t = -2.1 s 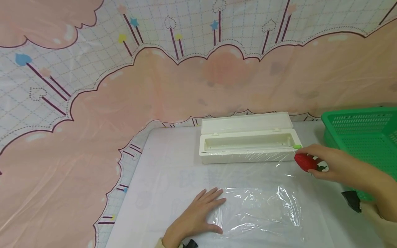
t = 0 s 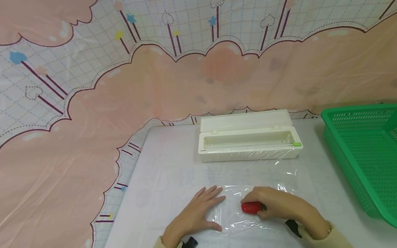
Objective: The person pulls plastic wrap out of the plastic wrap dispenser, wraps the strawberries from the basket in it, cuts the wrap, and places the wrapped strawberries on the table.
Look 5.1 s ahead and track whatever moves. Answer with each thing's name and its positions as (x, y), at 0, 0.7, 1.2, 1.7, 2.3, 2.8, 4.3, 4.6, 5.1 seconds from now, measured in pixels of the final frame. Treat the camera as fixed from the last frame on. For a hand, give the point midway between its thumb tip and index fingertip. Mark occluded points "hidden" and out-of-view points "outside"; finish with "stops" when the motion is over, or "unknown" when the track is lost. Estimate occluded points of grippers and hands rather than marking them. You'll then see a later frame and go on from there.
right hand: (245, 211) (244, 210) (249, 206) (264, 206) (277, 211) (279, 225) (280, 231) (280, 231) (282, 235)

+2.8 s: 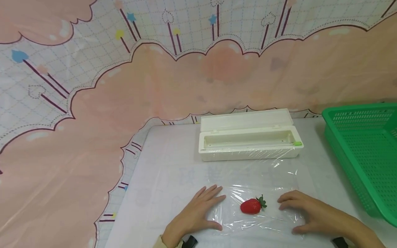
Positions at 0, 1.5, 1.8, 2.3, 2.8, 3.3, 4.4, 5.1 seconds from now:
right hand: (281, 221) (282, 227) (282, 226) (284, 230) (289, 237) (291, 235) (290, 212) (289, 194)

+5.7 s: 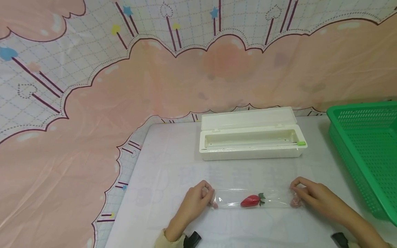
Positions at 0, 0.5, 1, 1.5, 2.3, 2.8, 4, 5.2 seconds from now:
red strawberry: (252, 200) (251, 198) (251, 197) (250, 196) (247, 192) stops
clear plastic wrap sheet: (255, 198) (254, 197) (254, 196) (253, 195) (251, 192) stops
left hand: (210, 191) (209, 190) (209, 189) (206, 188) (207, 186) (205, 185) (210, 188) (219, 196)
right hand: (287, 190) (285, 191) (284, 190) (284, 190) (282, 189) (283, 190) (280, 190) (276, 195)

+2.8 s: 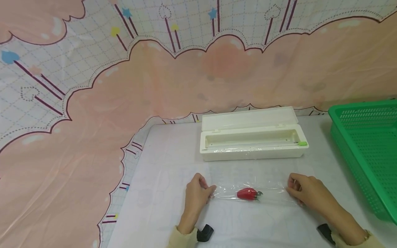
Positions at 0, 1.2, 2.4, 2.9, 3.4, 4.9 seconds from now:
red strawberry: (248, 194) (249, 192) (248, 191) (248, 189) (247, 183) (245, 175)
clear plastic wrap sheet: (251, 192) (252, 192) (252, 190) (252, 188) (252, 183) (249, 177)
left hand: (206, 186) (211, 188) (220, 196) (218, 192) (216, 184) (214, 174)
right hand: (284, 190) (281, 190) (277, 196) (279, 192) (278, 184) (277, 176)

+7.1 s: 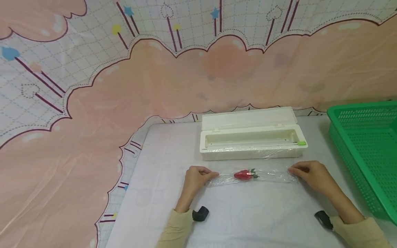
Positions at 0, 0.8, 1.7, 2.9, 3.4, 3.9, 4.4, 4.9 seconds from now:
clear plastic wrap sheet: (252, 176) (261, 172) stops
left hand: (211, 175) (205, 163) (254, 153) (295, 144) (296, 143) (300, 146) (297, 145) (292, 144)
right hand: (285, 170) (296, 161) (297, 141) (294, 143) stops

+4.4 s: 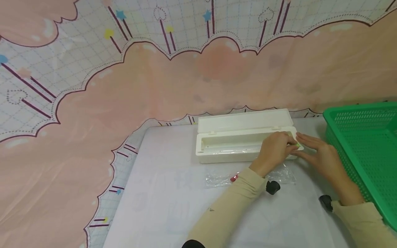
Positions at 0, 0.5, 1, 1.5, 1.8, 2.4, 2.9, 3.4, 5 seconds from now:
green slide cutter: (297, 145) (293, 146) (290, 145) (281, 146) (279, 146) (274, 147) (267, 147) stops
left hand: (294, 146) (289, 145) (285, 145) (277, 146) (275, 146) (269, 147) (263, 147) (260, 147) (260, 146)
right hand: (291, 144) (291, 145) (291, 146) (292, 146) (291, 146) (291, 146) (291, 146) (292, 145) (279, 141)

